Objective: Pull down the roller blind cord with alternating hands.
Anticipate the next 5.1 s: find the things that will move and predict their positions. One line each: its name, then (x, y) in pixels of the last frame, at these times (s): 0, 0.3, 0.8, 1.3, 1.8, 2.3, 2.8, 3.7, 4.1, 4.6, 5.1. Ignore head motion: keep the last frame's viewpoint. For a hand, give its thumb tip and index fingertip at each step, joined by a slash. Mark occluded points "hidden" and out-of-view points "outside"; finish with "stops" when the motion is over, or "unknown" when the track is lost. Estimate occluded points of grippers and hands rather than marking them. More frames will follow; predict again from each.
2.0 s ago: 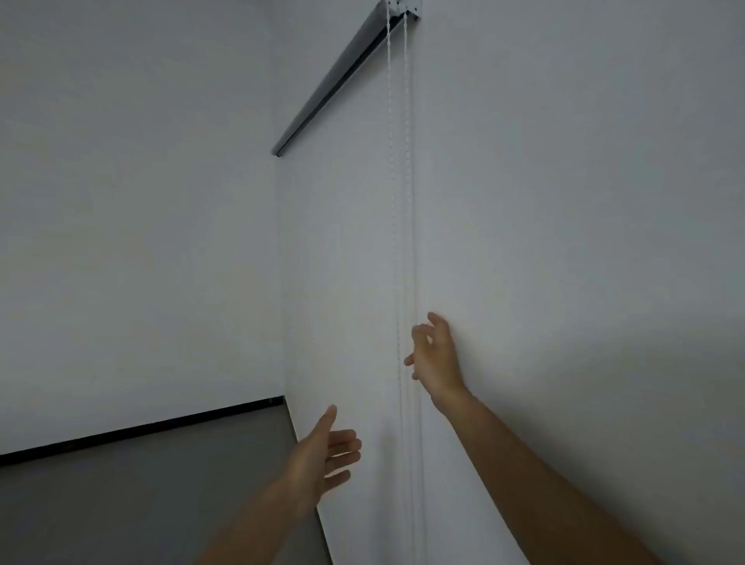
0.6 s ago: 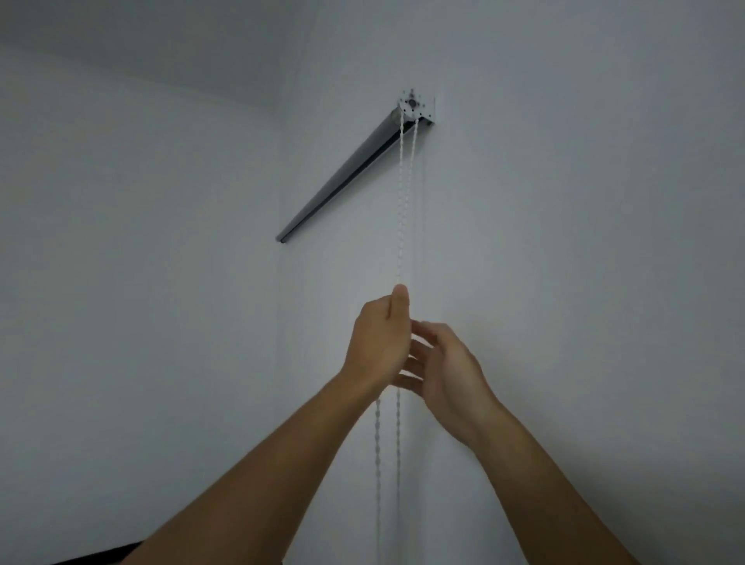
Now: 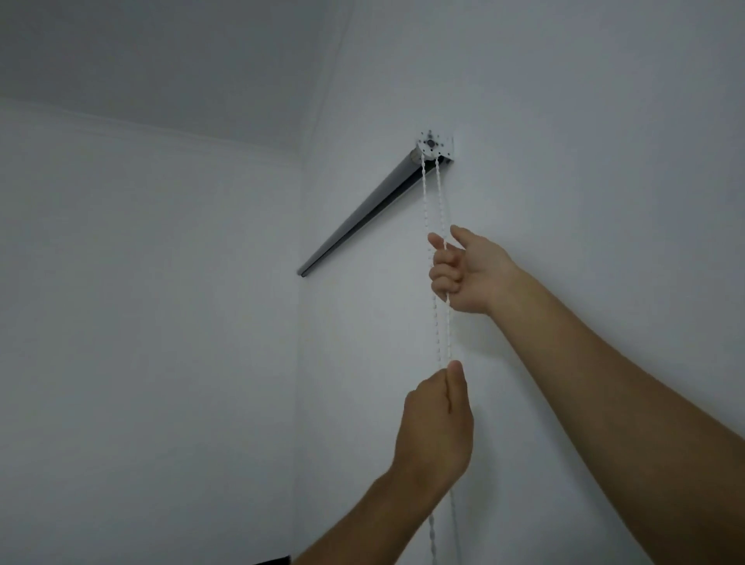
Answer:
white beaded cord loop: (443, 350) (437, 346) (424, 343) (427, 344) (443, 345) (434, 343) (423, 347) (441, 349) (433, 352) (425, 355) (428, 349)
gray roller blind: (367, 212) (367, 213) (371, 214) (370, 217) (361, 220) (362, 222) (371, 225) (362, 229) (363, 231) stops
left hand: (454, 358)/(458, 410) (426, 344)/(436, 383) (434, 272)/(443, 307) (435, 273)/(433, 304) (452, 363)/(456, 413) (387, 326)/(412, 352) (434, 270)/(453, 305) (447, 356)/(440, 410) (385, 326)/(418, 363) (435, 270)/(446, 305) (426, 286)/(446, 332)
right hand: (445, 233)/(431, 242) (450, 236)/(445, 254) (436, 303)/(424, 328) (444, 354)/(415, 386) (449, 255)/(417, 279) (447, 261)/(467, 296) (414, 354)/(433, 403) (446, 256)/(440, 279) (438, 278)/(457, 309) (424, 344)/(442, 386) (457, 321)/(438, 317)

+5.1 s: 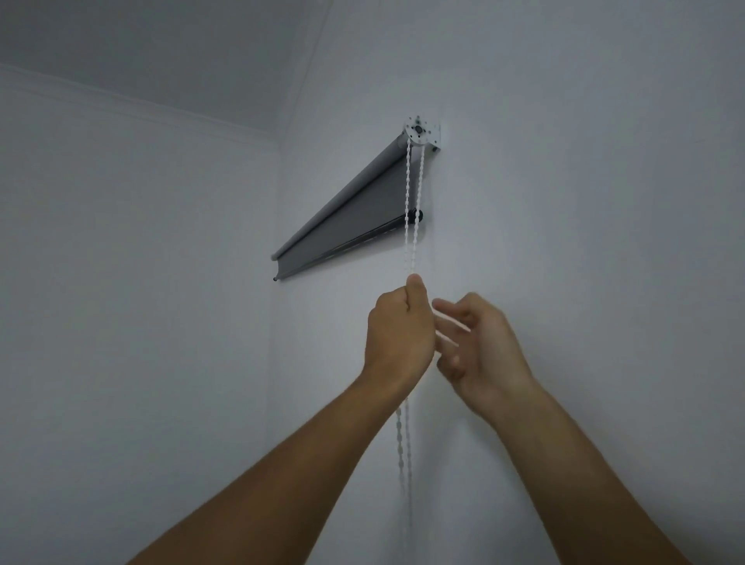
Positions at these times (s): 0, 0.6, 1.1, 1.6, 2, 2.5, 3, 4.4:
white beaded cord loop: (410, 338) (421, 346) (413, 365) (420, 361) (419, 337) (420, 343) stops
gray roller blind: (350, 220) (349, 230) (356, 233) (358, 234) (354, 228) (352, 229) (362, 232) (355, 236)
left hand: (413, 274)/(432, 322) (421, 347)/(419, 401) (408, 269)/(425, 294) (428, 291)/(424, 310) (421, 307)/(443, 351) (422, 351)/(429, 393) (422, 271)/(437, 301) (396, 308)/(414, 335)
right hand: (441, 310)/(423, 307) (426, 256)/(444, 283) (424, 290)/(433, 333) (429, 355)/(418, 382) (439, 274)/(411, 290) (440, 262)/(457, 293) (423, 328)/(433, 375) (432, 276)/(440, 309)

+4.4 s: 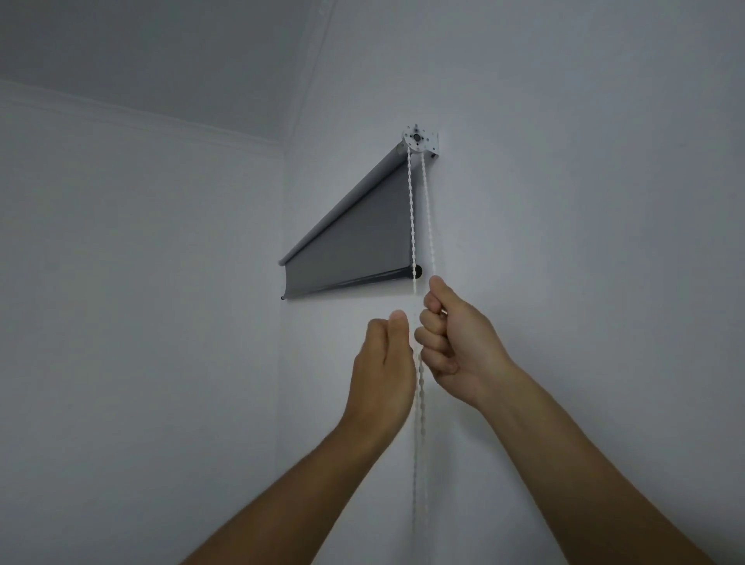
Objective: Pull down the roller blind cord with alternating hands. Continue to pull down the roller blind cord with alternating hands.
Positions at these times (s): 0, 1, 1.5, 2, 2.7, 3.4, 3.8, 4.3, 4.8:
gray roller blind: (355, 242) (356, 245) (350, 247) (354, 251) (355, 253) (363, 257) (366, 258) (357, 259) (350, 257)
left hand: (395, 309)/(413, 335) (420, 308)/(426, 355) (413, 342)/(409, 386) (427, 273)/(435, 311) (419, 281)/(443, 313) (402, 291)/(422, 318) (416, 262)/(418, 281) (420, 277)/(444, 313) (426, 309)/(429, 352)
right hand: (430, 279)/(437, 310) (450, 280)/(422, 297) (430, 278)/(443, 293) (429, 306)/(427, 347) (440, 279)/(420, 283) (422, 281)/(420, 310) (393, 327)/(418, 344) (447, 251)/(432, 261) (426, 241)/(437, 263)

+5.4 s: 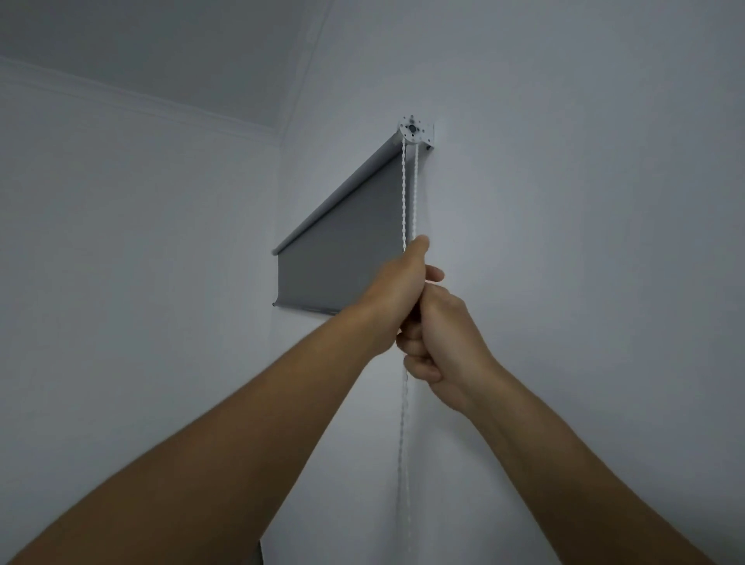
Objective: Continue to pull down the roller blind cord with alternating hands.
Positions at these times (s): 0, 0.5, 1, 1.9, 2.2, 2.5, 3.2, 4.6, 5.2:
gray roller blind: (347, 253) (349, 251) (344, 254) (349, 261) (347, 260) (345, 261) (338, 263) (332, 267) (339, 271)
left hand: (426, 238)/(444, 279) (409, 247)/(420, 278) (432, 306)/(432, 358) (427, 251)/(443, 291) (416, 259)/(418, 280) (417, 268)/(444, 296) (402, 296)/(420, 325) (421, 334)/(422, 381) (422, 252)/(433, 286)
right hand: (416, 295)/(405, 311) (465, 287)/(444, 289) (435, 244)/(411, 260) (410, 324)/(402, 360) (445, 320)/(419, 325) (444, 267)/(430, 270) (416, 259)/(420, 289) (421, 255)/(427, 276) (422, 319)/(423, 361)

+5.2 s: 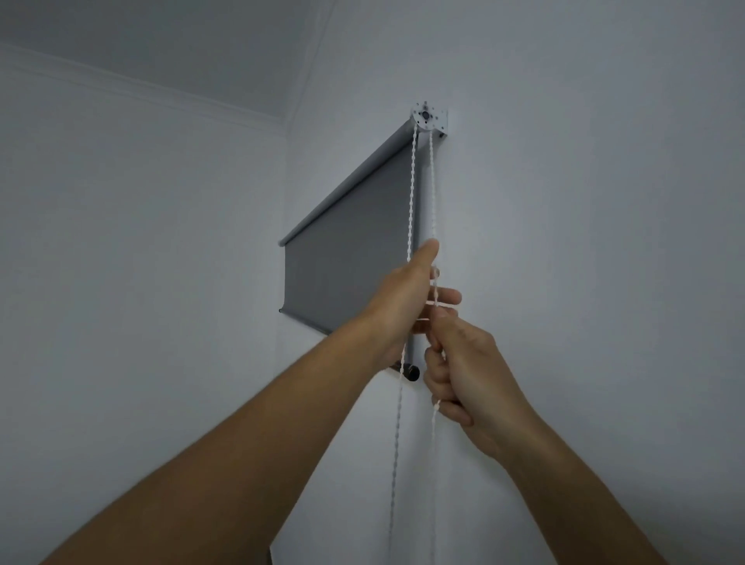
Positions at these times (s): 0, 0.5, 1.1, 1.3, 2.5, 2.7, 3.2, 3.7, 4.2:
gray roller blind: (354, 259) (354, 261) (345, 265) (347, 266) (344, 268) (342, 271) (346, 271) (355, 274) (348, 276)
left hand: (437, 240)/(447, 275) (420, 267)/(430, 288) (442, 323)/(437, 371) (412, 297)/(430, 357) (444, 296)/(461, 346) (454, 336)/(448, 392) (409, 293)/(432, 327) (435, 255)/(428, 288) (443, 313)/(464, 359)
right hand: (437, 308)/(438, 350) (452, 310)/(423, 320) (442, 236)/(446, 249) (444, 251)/(449, 263) (456, 261)/(434, 271) (442, 237)/(422, 262) (446, 269)/(455, 301) (416, 350)/(425, 396) (445, 279)/(421, 287)

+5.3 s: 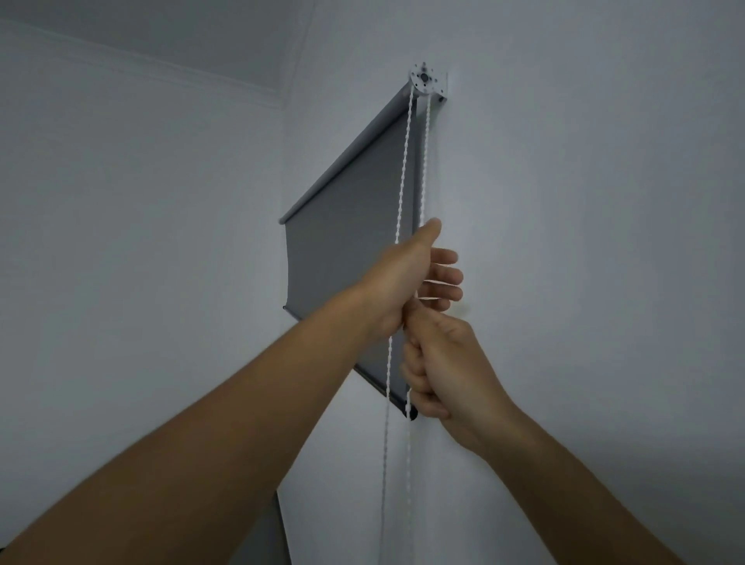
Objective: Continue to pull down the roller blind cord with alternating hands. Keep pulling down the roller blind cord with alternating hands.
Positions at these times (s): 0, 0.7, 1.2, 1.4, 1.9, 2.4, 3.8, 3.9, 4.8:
white beaded cord loop: (404, 320) (414, 312) (413, 312) (416, 315) (409, 311) (423, 312) (415, 315) (413, 313) (427, 318)
gray roller blind: (353, 255) (345, 256) (341, 258) (342, 258) (349, 261) (346, 263) (348, 269) (347, 269) (342, 274)
left hand: (439, 225)/(451, 265) (423, 268)/(435, 321) (416, 305)/(414, 364) (392, 278)/(427, 321) (421, 222)/(411, 252) (427, 266)/(464, 300) (427, 231)/(428, 266) (427, 236)/(434, 280) (408, 299)/(442, 331)
right hand: (411, 297)/(423, 341) (450, 241)/(420, 250) (427, 225)/(428, 249) (431, 236)/(427, 270) (403, 309)/(411, 357) (446, 251)/(422, 264) (447, 308)/(421, 328) (456, 279)/(425, 294) (434, 246)/(446, 277)

